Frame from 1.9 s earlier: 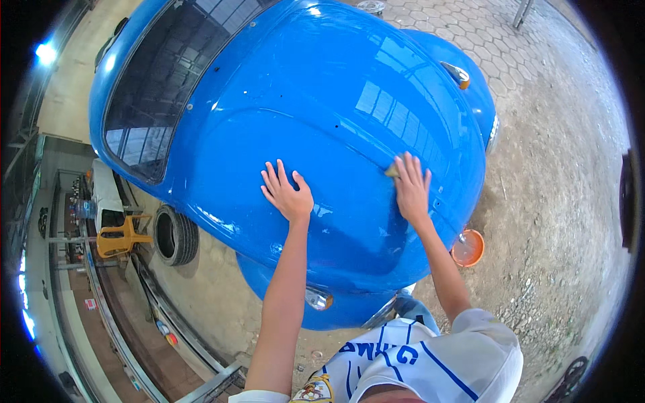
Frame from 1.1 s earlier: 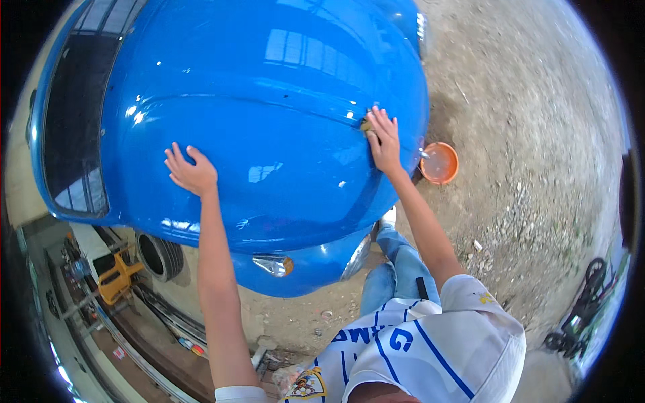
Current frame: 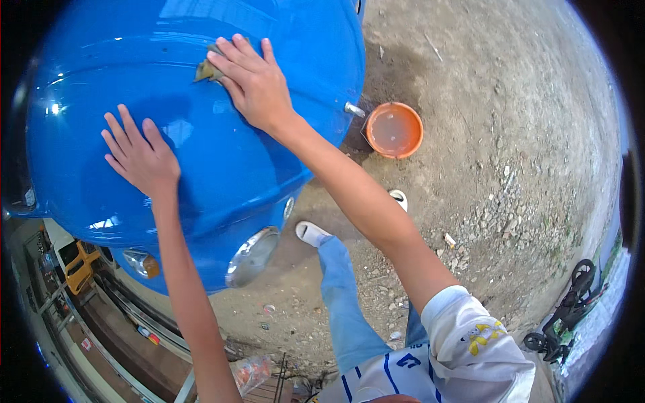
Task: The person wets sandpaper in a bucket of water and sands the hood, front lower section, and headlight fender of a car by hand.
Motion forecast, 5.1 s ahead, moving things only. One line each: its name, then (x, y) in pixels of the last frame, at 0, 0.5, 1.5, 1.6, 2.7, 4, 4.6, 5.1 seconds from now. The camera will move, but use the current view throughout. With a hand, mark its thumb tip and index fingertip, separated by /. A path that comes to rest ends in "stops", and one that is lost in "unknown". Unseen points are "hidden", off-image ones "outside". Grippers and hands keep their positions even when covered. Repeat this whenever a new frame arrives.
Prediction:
gray sandpaper sheet: (211, 69) (266, 70) (311, 113) (320, 118) (180, 216) hidden hidden (229, 216)
left hand: (153, 118)/(130, 98) (218, 125)/(194, 106) (195, 177)/(160, 187) (195, 178)/(160, 187) (178, 224)/(163, 222) (201, 267)/(183, 275) (222, 273)/(205, 278) (241, 259)/(223, 273)
right hand: (231, 82)/(222, 59) (285, 80)/(274, 61) (306, 117)/(299, 97) (312, 121)/(306, 100) (196, 207)/(173, 211) (255, 242)/(228, 236) (260, 222)/(245, 222) (234, 212)/(220, 221)

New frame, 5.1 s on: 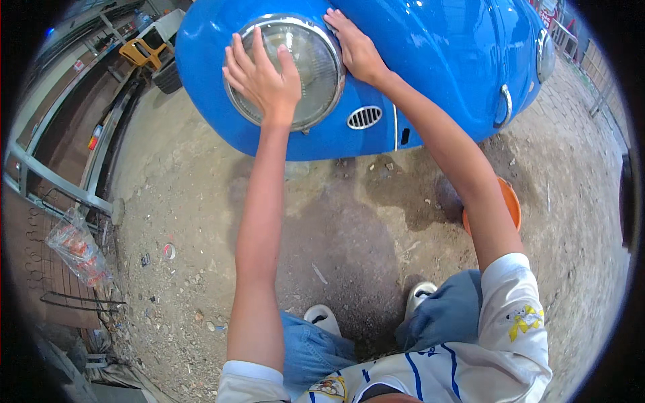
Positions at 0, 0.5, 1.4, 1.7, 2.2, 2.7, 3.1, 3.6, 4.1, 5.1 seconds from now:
gray sandpaper sheet: (334, 30) (342, 55) (354, 100) (359, 74) (385, 113) (403, 123) (412, 111) (493, 161) (490, 220) (486, 200)
left hand: (285, 48)/(258, 27) (298, 47)/(282, 24) (305, 58)/(292, 31) (308, 57)/(295, 31) (379, 101)/(387, 99) (402, 103)/(408, 103) (402, 73)/(408, 73) (492, 150)/(497, 136) (488, 226)/(493, 213) (452, 177)/(457, 168)
right hand: (338, 39)/(328, 16) (354, 77)/(352, 49) (363, 109)/(352, 87) (368, 88)/(359, 65) (398, 125)/(388, 103) (391, 124)/(395, 121) (411, 126)/(418, 128) (495, 167)/(495, 161) (488, 225)/(487, 218) (488, 207)/(488, 202)

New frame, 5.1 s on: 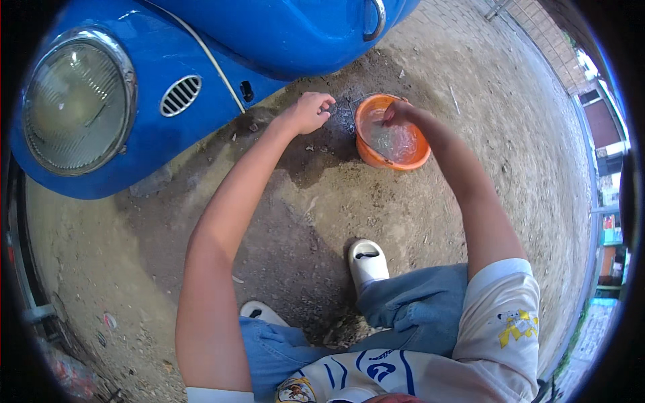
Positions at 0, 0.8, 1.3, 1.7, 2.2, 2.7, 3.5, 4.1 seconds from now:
gray sandpaper sheet: (381, 123) (271, 102) (218, 145) (189, 159) (211, 145) (209, 143) (192, 125) (146, 66)
left hand: (329, 113)/(331, 101) (283, 113)/(280, 96) (216, 159)/(209, 143) (190, 173)/(185, 148) (209, 166)/(202, 154) (203, 168)/(199, 148) (180, 146)/(177, 134) (132, 116)/(130, 100)
right hand: (386, 130)/(384, 124) (287, 95)/(278, 90) (222, 128)/(220, 118) (202, 148)/(201, 141) (215, 142)/(216, 136) (212, 137)/(219, 128) (196, 105)/(201, 106) (154, 51)/(146, 29)

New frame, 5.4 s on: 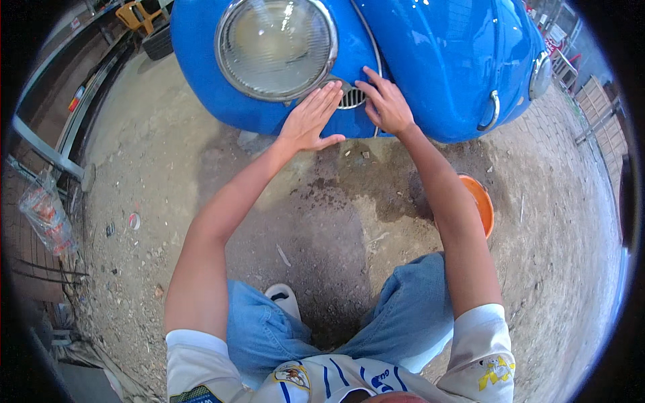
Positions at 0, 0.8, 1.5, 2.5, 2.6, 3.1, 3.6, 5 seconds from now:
gray sandpaper sheet: (338, 86) (321, 123) (346, 114) (372, 84) (377, 109) (365, 124) (352, 135) (320, 124)
left hand: (340, 139)/(335, 94) (320, 154)/(333, 130) (304, 138)/(314, 135) (327, 126)/(335, 94) (325, 125)/(335, 94) (314, 141)/(330, 114) (286, 169)/(304, 143) (324, 166)/(330, 133)
right hand: (369, 105)/(357, 83) (365, 123)/(354, 101) (361, 142)/(337, 121) (350, 122)/(369, 84) (353, 139)/(370, 101) (356, 155)/(354, 120) (360, 157)/(339, 138) (347, 143)/(327, 131)

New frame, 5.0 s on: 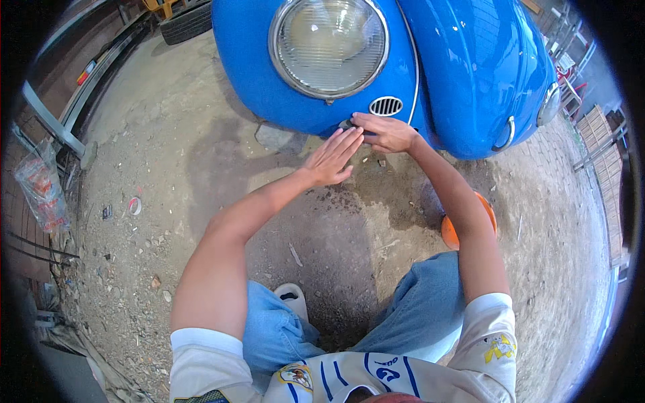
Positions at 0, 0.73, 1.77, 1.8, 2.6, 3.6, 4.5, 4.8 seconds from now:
gray sandpaper sheet: (350, 128) (354, 130) (258, 90) (258, 97) (226, 66) (251, 52) (283, 115) (293, 121)
left hand: (348, 169)/(361, 137) (353, 167)/(373, 143) (295, 111)/(259, 80) (295, 111)/(257, 82) (246, 63)/(227, 71) (296, 89)/(257, 52) (258, 103)/(266, 110) (231, 96)/(270, 91)
right hand: (373, 149)/(356, 136) (389, 136)/(366, 124) (331, 55)/(318, 28) (329, 59)/(313, 33) (323, 76)/(312, 58) (321, 78)/(310, 61) unknown

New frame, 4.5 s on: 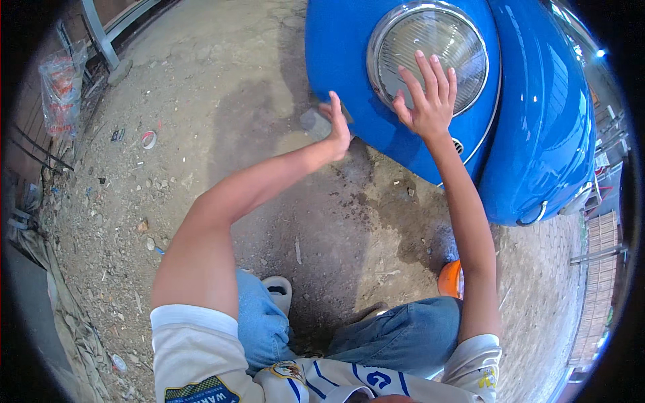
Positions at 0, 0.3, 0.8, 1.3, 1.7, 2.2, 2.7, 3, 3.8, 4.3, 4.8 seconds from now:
gray sandpaper sheet: (342, 110) (349, 119) (360, 133) (314, 23) (368, 7) outside outside outside outside outside outside
left hand: (325, 87)/(324, 97) (299, 68)/(336, 80) (331, 100)/(358, 128) (341, 45)/(308, 22) (375, 60)/(366, 11) (406, 41)/(415, 3) (405, 33)/(424, 6) (443, 7)/outside (419, 10)/outside (441, 15)/outside outside

